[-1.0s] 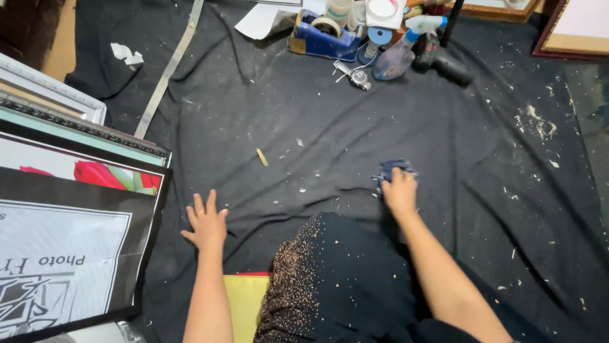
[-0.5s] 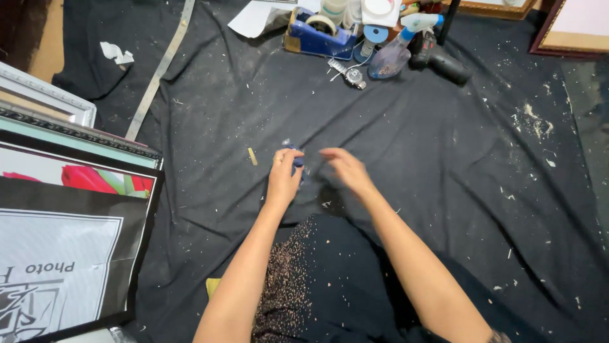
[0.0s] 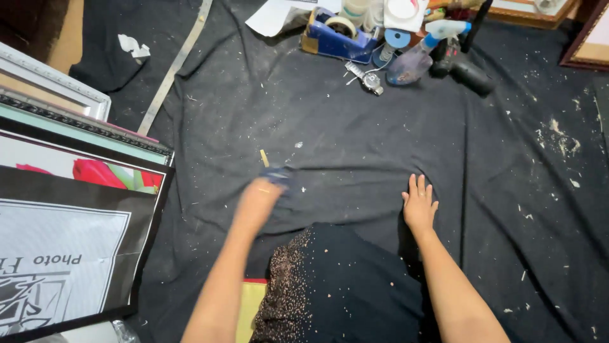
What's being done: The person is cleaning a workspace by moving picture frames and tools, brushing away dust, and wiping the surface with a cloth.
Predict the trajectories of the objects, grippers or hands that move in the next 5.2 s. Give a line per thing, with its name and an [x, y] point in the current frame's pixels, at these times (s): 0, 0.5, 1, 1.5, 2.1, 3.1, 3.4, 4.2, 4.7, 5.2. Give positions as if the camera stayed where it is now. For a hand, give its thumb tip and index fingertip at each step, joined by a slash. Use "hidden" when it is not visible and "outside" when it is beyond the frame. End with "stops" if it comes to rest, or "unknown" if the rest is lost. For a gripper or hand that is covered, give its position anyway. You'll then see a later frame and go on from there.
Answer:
dark blue frayed rag: [276, 178] [302, 161] [310, 126] [323, 101] [303, 62] [263, 105] [182, 90] [299, 116] [297, 122] [261, 67]
small yellowish strip: [265, 158] [265, 158] [235, 144] [183, 127] stops
left hand: [277, 190]/[280, 190] [297, 177]/[305, 173] [317, 144]/[317, 140] [328, 110]/[336, 103] [310, 65]/[314, 60] [259, 126]/[266, 116] [191, 97]/[197, 85] [304, 136]/[295, 105] [237, 103]/[226, 90] [264, 137]/[253, 119]
right hand: [405, 193]/[413, 177] [405, 193]/[412, 176] [407, 184]/[419, 175] [344, 128]/[347, 111] [348, 130]/[350, 116] [347, 131]/[349, 117] [347, 131]/[349, 117] [357, 127]/[356, 122] [302, 135]/[291, 124] [255, 75]/[238, 62]

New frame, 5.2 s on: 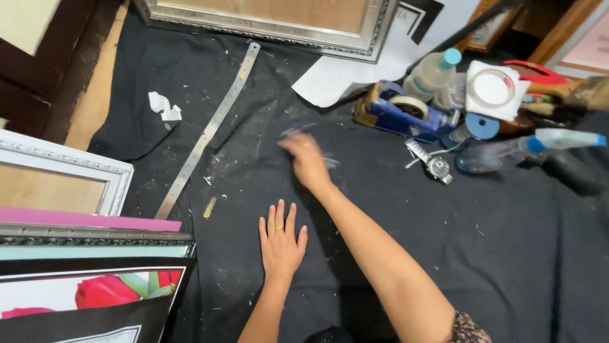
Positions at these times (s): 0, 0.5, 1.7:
dark blue frayed rag: [304, 145] [244, 164] [350, 237]
left hand: [304, 227]/[293, 205] [305, 226]/[290, 207] [316, 266]/[317, 259]
right hand: [298, 155]/[279, 142] [257, 174]/[235, 159] [416, 248]/[382, 218]

